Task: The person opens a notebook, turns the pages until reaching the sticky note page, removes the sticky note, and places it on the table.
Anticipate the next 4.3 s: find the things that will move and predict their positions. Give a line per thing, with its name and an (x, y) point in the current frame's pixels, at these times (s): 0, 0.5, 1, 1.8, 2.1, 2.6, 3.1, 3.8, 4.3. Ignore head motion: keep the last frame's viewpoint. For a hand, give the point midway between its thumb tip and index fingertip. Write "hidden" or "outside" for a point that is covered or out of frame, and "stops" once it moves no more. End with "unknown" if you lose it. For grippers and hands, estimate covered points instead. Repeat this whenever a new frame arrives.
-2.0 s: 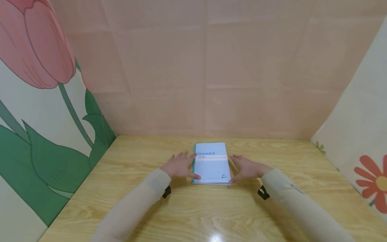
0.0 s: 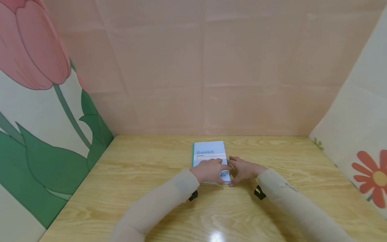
light blue notebook: (210, 160) (210, 160) (210, 161) (201, 161) (198, 161) (194, 161) stops
left hand: (236, 177) (236, 178) (227, 164) (186, 149) (177, 154) (168, 163) (166, 170) stops

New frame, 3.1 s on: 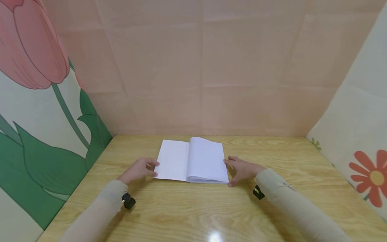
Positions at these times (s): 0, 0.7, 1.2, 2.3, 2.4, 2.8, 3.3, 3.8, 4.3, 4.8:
left hand: (165, 170) (165, 173) (165, 172) (210, 159) (214, 164) (218, 175) (218, 179) (219, 179) (219, 179) (221, 173)

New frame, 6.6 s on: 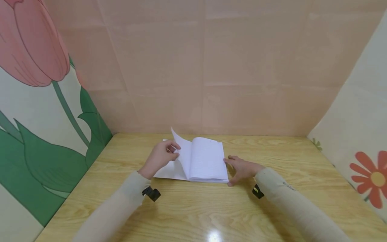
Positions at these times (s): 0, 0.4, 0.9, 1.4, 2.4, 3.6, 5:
left hand: (186, 152) (174, 158) (167, 167) (165, 174) (165, 176) (187, 157) (218, 177)

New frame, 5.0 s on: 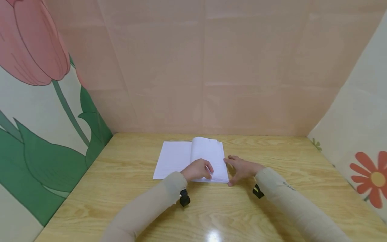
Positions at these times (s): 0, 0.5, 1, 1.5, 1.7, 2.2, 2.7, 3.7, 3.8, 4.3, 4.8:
left hand: (218, 177) (219, 178) (220, 178) (220, 172) (221, 168) (221, 173) (220, 168) (194, 152) (191, 151) (176, 158) (167, 167)

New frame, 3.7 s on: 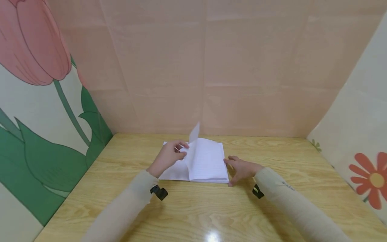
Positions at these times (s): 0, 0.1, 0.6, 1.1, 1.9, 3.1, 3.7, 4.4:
left hand: (194, 152) (191, 151) (176, 158) (168, 167) (167, 175) (167, 175) (176, 155) (215, 165)

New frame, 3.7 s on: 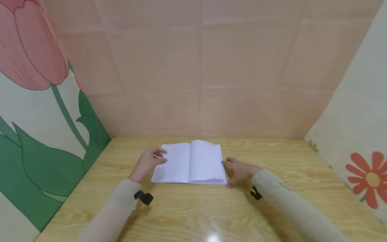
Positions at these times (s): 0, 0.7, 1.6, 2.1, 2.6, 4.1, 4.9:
left hand: (174, 158) (212, 167) (217, 181) (216, 180) (215, 174) (215, 177) (200, 159)

